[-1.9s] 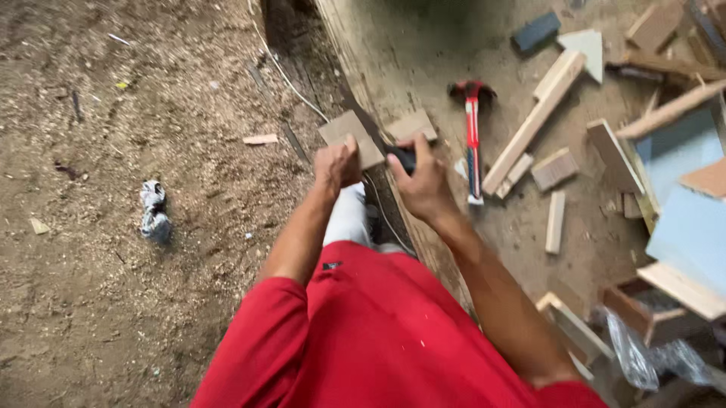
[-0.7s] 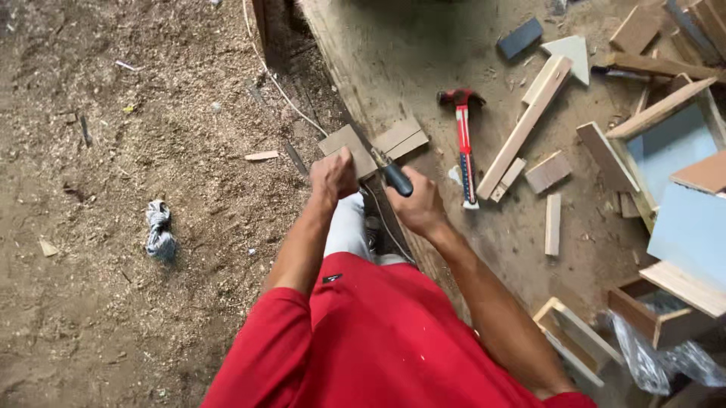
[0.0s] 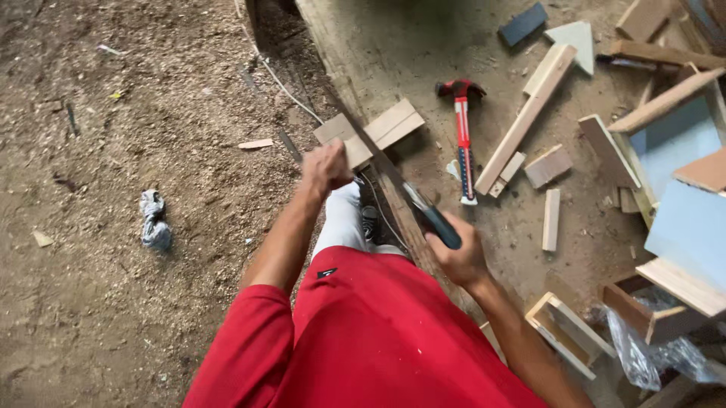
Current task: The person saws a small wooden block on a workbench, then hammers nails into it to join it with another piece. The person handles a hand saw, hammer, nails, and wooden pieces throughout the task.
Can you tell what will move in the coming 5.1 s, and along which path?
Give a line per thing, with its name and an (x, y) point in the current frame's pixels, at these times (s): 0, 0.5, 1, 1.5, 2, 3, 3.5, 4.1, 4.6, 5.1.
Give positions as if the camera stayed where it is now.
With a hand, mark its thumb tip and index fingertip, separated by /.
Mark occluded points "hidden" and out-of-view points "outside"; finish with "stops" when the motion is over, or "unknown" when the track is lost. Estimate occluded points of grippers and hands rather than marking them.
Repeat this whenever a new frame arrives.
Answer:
small wooden block with pencil line: (383, 131) (384, 131) (387, 129) (383, 124) (385, 123) (386, 128) (382, 130) (379, 134) (393, 153) (389, 136)
left hand: (339, 164)/(334, 156) (344, 167)/(336, 152) (348, 162)/(339, 147) (338, 160)/(330, 147) (341, 163)/(332, 143) (343, 168)/(336, 151) (340, 170)/(335, 154) (337, 169)/(332, 159) (349, 183)/(346, 162) (368, 175)/(347, 151)
right hand: (426, 231)/(423, 225) (435, 242)/(433, 233) (424, 232)/(425, 228) (427, 239)/(423, 230) (430, 241)/(423, 231) (418, 242)/(419, 235) (420, 244)/(423, 245) (417, 234)/(419, 238) (404, 223)/(413, 218) (413, 225)/(419, 217)

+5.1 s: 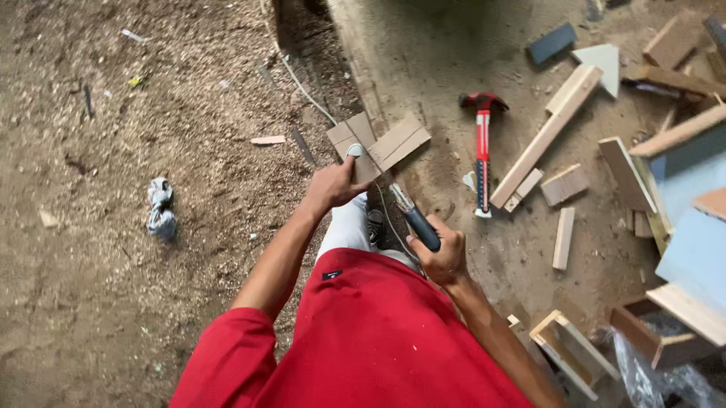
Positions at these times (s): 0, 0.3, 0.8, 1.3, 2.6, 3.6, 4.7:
hand saw with black handle: (389, 181) (409, 183) (406, 177) (394, 186) (392, 175) (393, 171) (384, 172)
small wooden block with pencil line: (391, 147) (392, 144) (393, 149) (397, 152) (403, 144) (400, 145) (384, 133)
left hand: (370, 184)/(349, 160) (375, 179)/(364, 168) (364, 174)/(366, 178) (364, 174)/(362, 170) (370, 172)/(368, 172) (375, 168)/(368, 155) (355, 153)/(348, 137)
right hand: (414, 235)/(420, 227) (423, 239)/(430, 235) (416, 239)/(425, 238) (417, 229)/(417, 231) (427, 228)/(433, 239) (421, 226)/(427, 237) (420, 226)/(424, 238)

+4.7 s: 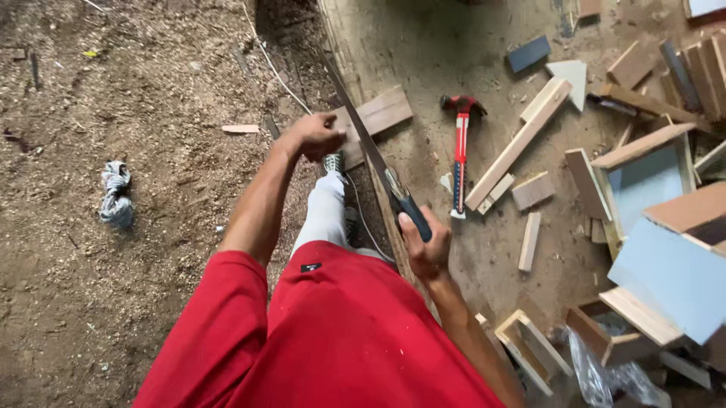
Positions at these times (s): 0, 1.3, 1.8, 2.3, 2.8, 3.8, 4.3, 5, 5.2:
hand saw with black handle: (375, 156) (368, 127) (369, 133) (384, 160) (379, 152) (373, 147) (391, 169) (395, 171) (372, 133)
small wooden block with pencil line: (374, 118) (386, 129) (390, 133) (384, 129) (386, 123) (380, 122) (387, 130) (389, 131) (388, 125)
left hand: (343, 135)/(336, 118) (355, 147)/(348, 141) (359, 146)/(351, 135) (354, 139)/(346, 137) (354, 143)/(344, 128) (351, 139)/(342, 132) (354, 136)/(348, 130) (356, 141)/(346, 124) (351, 140)/(344, 131)
right hand: (408, 215)/(409, 227) (391, 178)/(391, 190) (398, 188)/(405, 200) (412, 196)/(417, 208) (401, 191)/(405, 197) (402, 186)/(406, 192) (414, 203)/(416, 203) (415, 194)/(417, 199) (399, 163)/(408, 178)

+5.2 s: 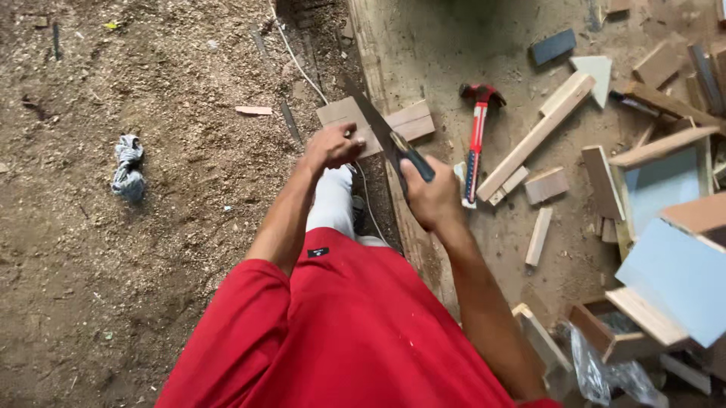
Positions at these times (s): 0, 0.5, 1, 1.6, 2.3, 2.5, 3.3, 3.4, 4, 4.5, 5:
hand saw with black handle: (383, 133) (386, 142) (388, 144) (384, 126) (383, 144) (381, 151) (390, 145) (393, 144) (385, 148) (381, 144) (372, 142)
small wooden block with pencil line: (396, 127) (390, 123) (389, 120) (401, 121) (406, 136) (407, 144) (410, 134) (412, 133) (396, 125) (391, 128) (386, 130)
left hand: (358, 139)/(351, 131) (360, 138)/(350, 130) (360, 140)/(351, 129) (369, 136)/(354, 127) (370, 171)/(362, 147) (372, 165)/(365, 149) (376, 164)/(367, 144) (373, 160)/(364, 144) (354, 151)/(350, 138) (350, 152)/(345, 140) (351, 161)/(344, 137)
right hand: (408, 164)/(416, 178) (415, 180)/(412, 187) (411, 176)/(414, 183) (400, 162)/(405, 173) (409, 177)/(414, 185) (403, 185)/(408, 193) (419, 176)/(420, 192) (420, 179)/(421, 193) (408, 181)/(413, 192) (406, 182)/(409, 193) (392, 173)/(394, 178)

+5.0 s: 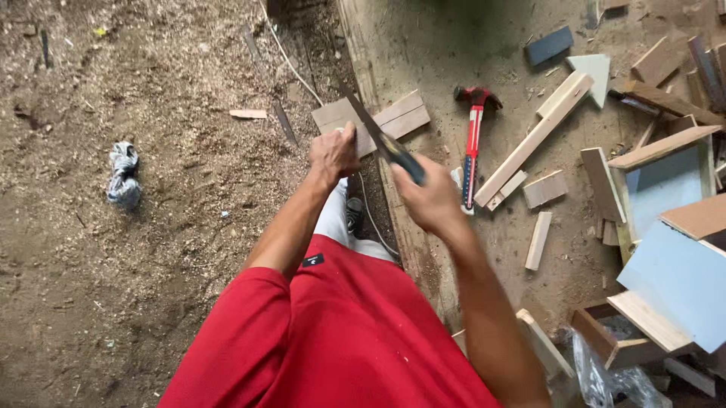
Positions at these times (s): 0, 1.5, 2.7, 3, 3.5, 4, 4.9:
hand saw with black handle: (377, 134) (377, 126) (399, 155) (374, 125) (378, 130) (401, 164) (404, 151)
right hand: (399, 166)/(401, 171) (400, 153)/(408, 169) (424, 178)/(432, 197) (400, 168)/(405, 177) (401, 165)/(408, 177) (430, 195)/(436, 209) (433, 208)/(447, 212)

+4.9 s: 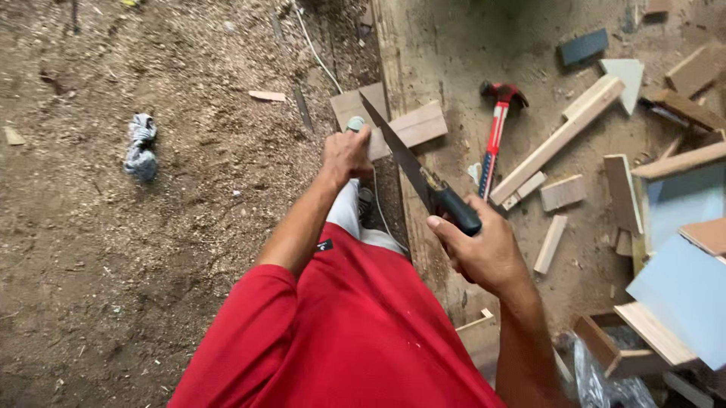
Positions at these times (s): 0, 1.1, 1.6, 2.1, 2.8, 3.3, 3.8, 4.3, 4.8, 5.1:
hand saw with black handle: (412, 168) (411, 173) (411, 170) (399, 167) (403, 174) (388, 161) (397, 173) (388, 155) (386, 147) (391, 154)
small wooden block with pencil line: (406, 129) (411, 136) (413, 136) (403, 127) (396, 122) (398, 136) (401, 143) (402, 153) (399, 145) (400, 142)
left hand: (366, 165)/(364, 140) (369, 170)/(369, 152) (368, 169)/(371, 154) (366, 158)/(367, 147) (348, 152)/(347, 141) (355, 170)/(355, 144) (353, 166)/(349, 151) (354, 160)/(353, 150) (354, 166)/(353, 147) (354, 167)/(353, 148)
right hand: (436, 226)/(451, 230) (434, 226)/(443, 231) (428, 228)/(439, 228) (420, 233)/(432, 234) (432, 237)/(442, 242) (415, 217)/(430, 226) (422, 232)/(432, 238) (406, 208)/(422, 215) (412, 205)/(424, 210) (412, 211)/(422, 216)

